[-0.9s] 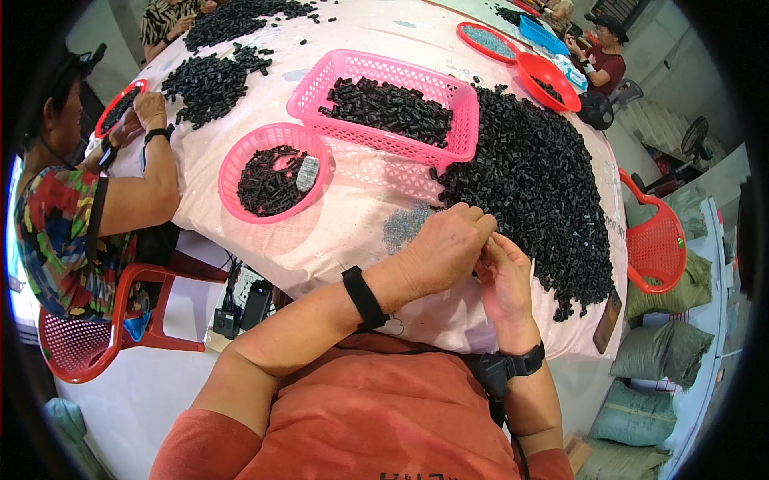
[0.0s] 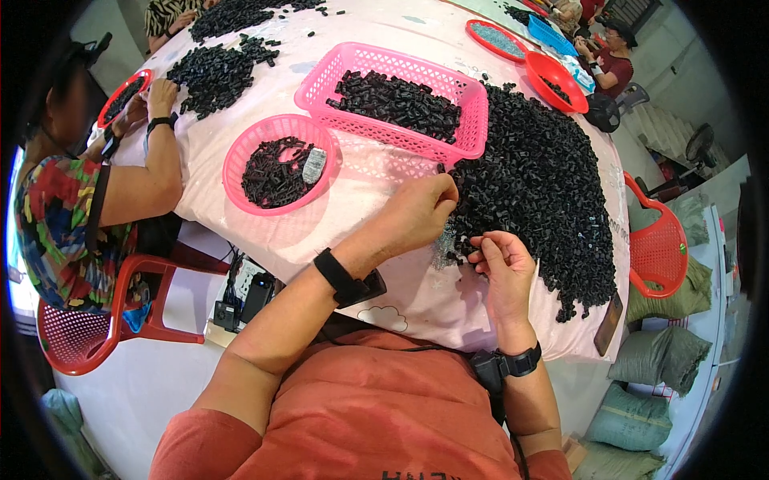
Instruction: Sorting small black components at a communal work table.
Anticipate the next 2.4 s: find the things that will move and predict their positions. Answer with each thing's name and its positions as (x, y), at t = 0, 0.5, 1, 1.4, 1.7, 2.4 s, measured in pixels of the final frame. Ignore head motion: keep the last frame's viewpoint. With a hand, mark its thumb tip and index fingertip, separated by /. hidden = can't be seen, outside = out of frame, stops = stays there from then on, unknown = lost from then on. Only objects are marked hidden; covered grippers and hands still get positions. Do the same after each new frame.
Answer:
small black plastic component: (469, 248) (476, 257) (478, 266) (472, 262) (483, 256) hidden
right hand: (487, 240)/(484, 235) (490, 243)/(496, 243) (469, 262)/(468, 258) (466, 262)/(470, 259) (481, 255)/(480, 251) (489, 238)/(489, 227)

